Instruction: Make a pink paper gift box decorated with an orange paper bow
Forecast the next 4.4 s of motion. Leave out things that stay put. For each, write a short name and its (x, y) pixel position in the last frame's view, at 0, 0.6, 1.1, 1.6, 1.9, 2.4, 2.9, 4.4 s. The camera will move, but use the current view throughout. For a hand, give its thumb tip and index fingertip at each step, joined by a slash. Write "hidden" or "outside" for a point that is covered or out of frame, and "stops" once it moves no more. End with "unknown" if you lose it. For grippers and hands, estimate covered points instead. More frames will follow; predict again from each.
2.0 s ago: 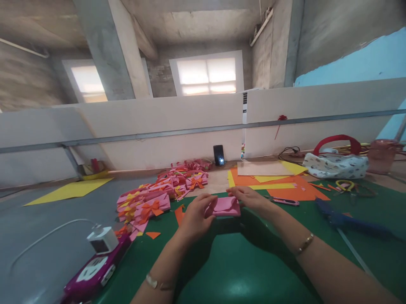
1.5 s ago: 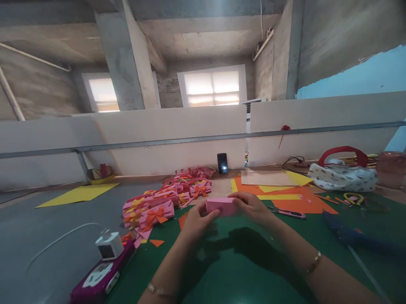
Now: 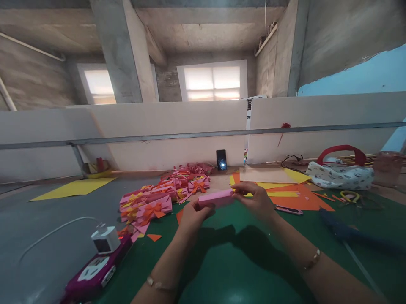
pink paper box: (216, 198) (217, 199) (224, 204) (228, 209) (227, 211) (225, 212) (226, 218) (218, 201)
left hand: (216, 206)/(213, 200) (217, 209)/(211, 194) (220, 206)/(222, 199) (222, 205)/(225, 204) (222, 208)/(225, 211) (220, 206)/(221, 205) (222, 209)/(224, 212) (219, 208)/(215, 203)
right hand: (233, 194)/(231, 188) (233, 196)/(232, 189) (227, 200)/(225, 198) (230, 200)/(224, 202) (229, 204)/(224, 207) (229, 202)/(227, 206) (229, 205)/(227, 209) (230, 203)/(221, 200)

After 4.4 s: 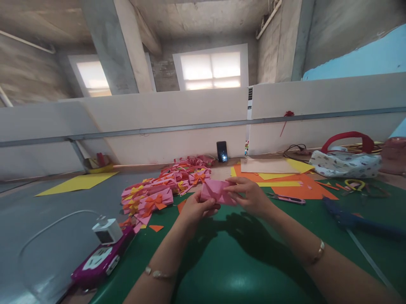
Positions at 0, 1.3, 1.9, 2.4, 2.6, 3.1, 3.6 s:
pink paper box: (219, 193) (220, 193) (221, 193) (233, 182) (233, 182) (221, 188) (223, 191)
left hand: (220, 199)/(216, 194) (213, 189)/(217, 191) (217, 190)/(218, 191) (215, 198)/(210, 187) (209, 191)/(205, 185) (230, 205)/(207, 177) (217, 199)/(215, 188)
right hand: (231, 194)/(222, 191) (230, 186)/(226, 182) (230, 185)/(229, 186) (241, 178)/(236, 184) (241, 178)/(235, 184) (234, 184)/(229, 189) (236, 181)/(232, 189)

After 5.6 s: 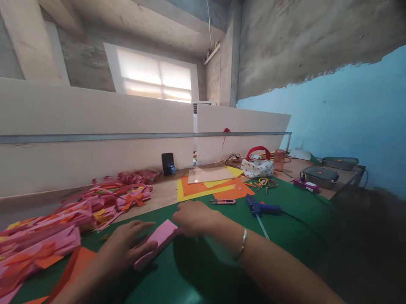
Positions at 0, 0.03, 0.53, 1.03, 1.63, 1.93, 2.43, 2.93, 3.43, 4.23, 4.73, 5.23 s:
pink paper box: (157, 241) (158, 241) (154, 237) (156, 237) (152, 235) (145, 241) stops
orange paper sheet: (232, 193) (232, 193) (232, 193) (228, 193) (217, 186) (206, 249) (210, 246) (211, 233) (210, 233) (212, 232) (214, 232) (208, 238)
left hand: (158, 238)/(157, 226) (157, 241)/(157, 226) (148, 245)/(147, 219) (152, 243)/(150, 219) (148, 231)/(147, 216) (187, 268)/(189, 246) unknown
right hand: (179, 233)/(179, 228) (184, 234)/(182, 229) (274, 204)/(260, 195) (240, 193)/(236, 190) (236, 194)/(233, 196) (237, 257)/(234, 266) (248, 266)/(248, 274) (241, 252)/(249, 259) (239, 252)/(247, 258) (245, 248)/(257, 250) (243, 252)/(257, 249) (244, 247)/(258, 252)

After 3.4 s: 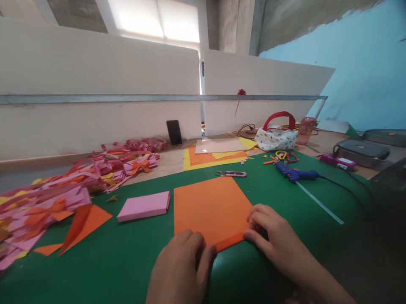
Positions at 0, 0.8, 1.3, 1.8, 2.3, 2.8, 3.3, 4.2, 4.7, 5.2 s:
orange paper sheet: (212, 211) (215, 210) (218, 211) (209, 216) (207, 221) (209, 222) (207, 224) (207, 223) (204, 224) (209, 221)
left hand: (213, 244)/(203, 263) (209, 245)/(203, 265) (222, 238)/(213, 255) (238, 229)/(240, 231) (221, 237)/(222, 241) (202, 247)/(200, 259) (191, 255)/(188, 267) (191, 266)/(188, 278) (197, 257)/(187, 274) (197, 260)/(196, 276)
right hand: (246, 229)/(256, 237) (253, 225)/(267, 230) (251, 229)/(268, 228) (252, 223)/(268, 230) (252, 224)/(267, 229) (252, 225)/(267, 230) (254, 223)/(267, 230) (261, 221)/(262, 227) (234, 240)/(232, 252) (244, 243)/(249, 250)

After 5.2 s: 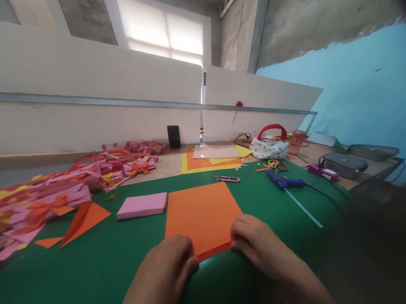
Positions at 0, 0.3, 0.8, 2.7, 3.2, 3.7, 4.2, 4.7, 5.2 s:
orange paper sheet: (202, 217) (202, 216) (205, 219) (203, 222) (206, 220) (205, 216) (207, 212) stops
left hand: (190, 255)/(188, 269) (198, 254)/(189, 266) (197, 255)/(190, 262) outside/(178, 275) unknown
right hand: (232, 241)/(237, 247) (233, 240)/(243, 242) (240, 235)/(246, 240) (241, 234)/(249, 241) (251, 229)/(256, 236) (247, 240)/(235, 243) (246, 236)/(238, 242) (238, 228)/(239, 236) (241, 229)/(242, 234)

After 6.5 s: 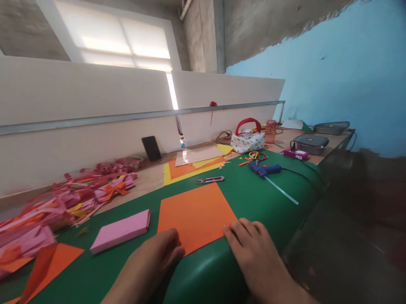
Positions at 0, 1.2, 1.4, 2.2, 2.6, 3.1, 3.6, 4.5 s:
right hand: (236, 239)/(223, 229) (248, 254)/(227, 241) (248, 255)/(229, 240) (240, 251)/(225, 239) (239, 250)/(224, 238) (241, 246)/(224, 238) (244, 248)/(226, 237) (245, 248)/(225, 237)

